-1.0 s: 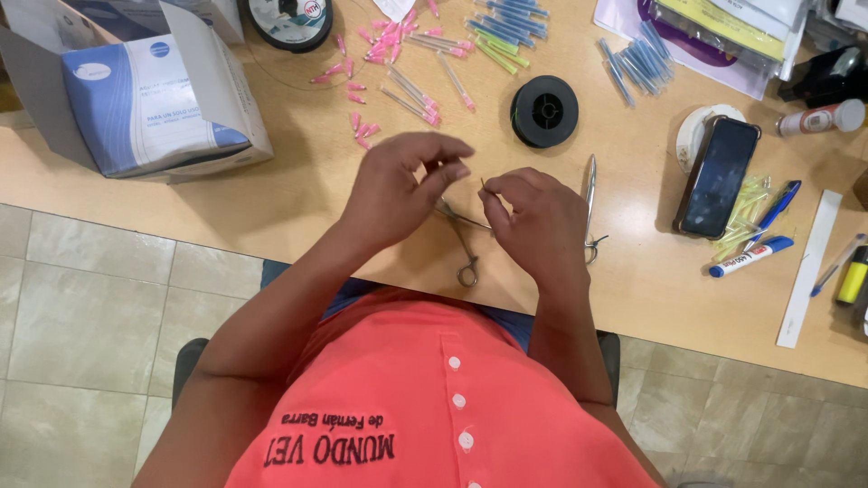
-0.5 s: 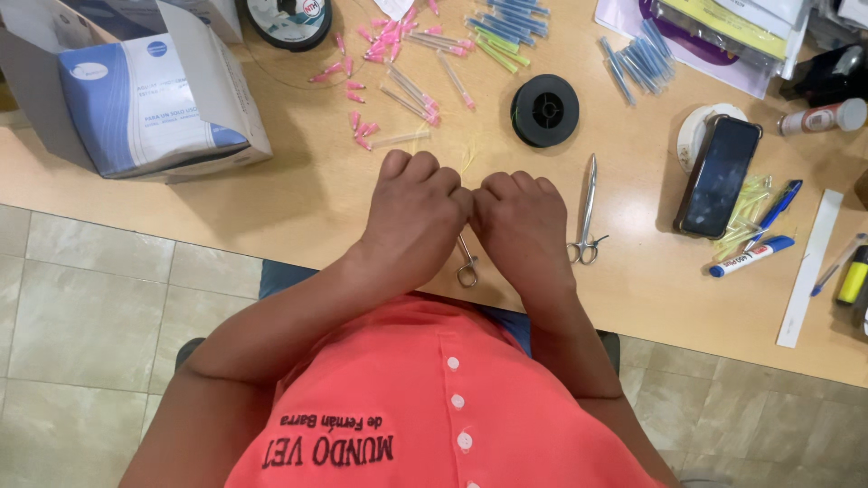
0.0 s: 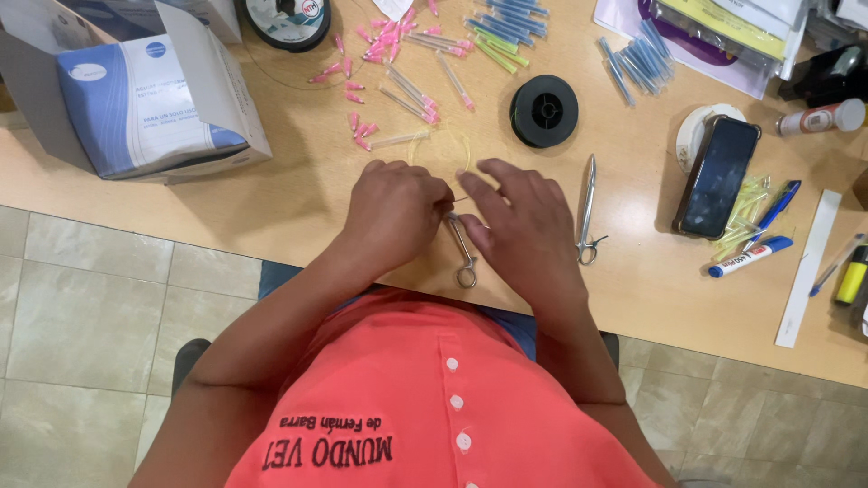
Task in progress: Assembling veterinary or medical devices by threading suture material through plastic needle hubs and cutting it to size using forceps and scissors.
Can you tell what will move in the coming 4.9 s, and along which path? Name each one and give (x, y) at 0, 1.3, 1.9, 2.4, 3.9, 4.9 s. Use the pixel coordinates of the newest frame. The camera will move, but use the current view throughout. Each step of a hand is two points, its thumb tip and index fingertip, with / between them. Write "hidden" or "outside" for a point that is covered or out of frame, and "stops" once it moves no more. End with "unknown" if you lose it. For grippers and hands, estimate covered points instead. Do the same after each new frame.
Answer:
thin metal needle: (460, 201) (470, 207) (473, 208) (475, 206) (478, 217) (477, 220)
thin yellowish suture thread: (461, 146) (481, 174) (498, 178) (498, 184) (497, 197) (494, 202)
left hand: (442, 206)/(443, 208) (466, 229)/(466, 218) (468, 230)/(472, 211) stops
right hand: (464, 211)/(463, 174) (477, 187)/(481, 172) (480, 192)/(482, 169) (483, 192)/(484, 195) (489, 205)/(486, 209) (489, 208)/(484, 205)

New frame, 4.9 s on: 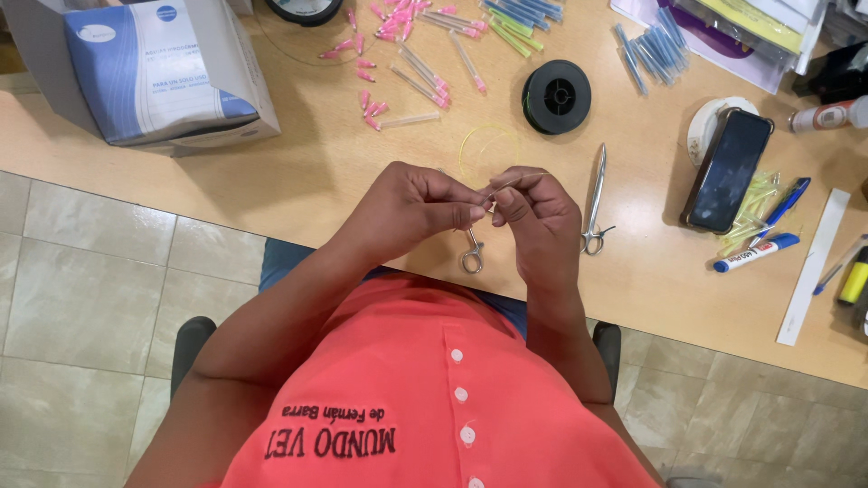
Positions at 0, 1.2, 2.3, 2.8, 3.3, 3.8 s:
thin metal needle: (490, 202) (504, 175) (504, 164) stops
thin yellowish suture thread: (507, 184) (519, 156) (519, 145) stops
left hand: (481, 213)/(488, 198) (497, 194)/(501, 183) (497, 181)/(500, 170) (496, 185)/(499, 175) stops
right hand: (502, 191)/(496, 188) (514, 164)/(507, 163) (515, 149)/(511, 153) (519, 150)/(512, 157) (518, 150)/(512, 157) (511, 150)/(506, 155)

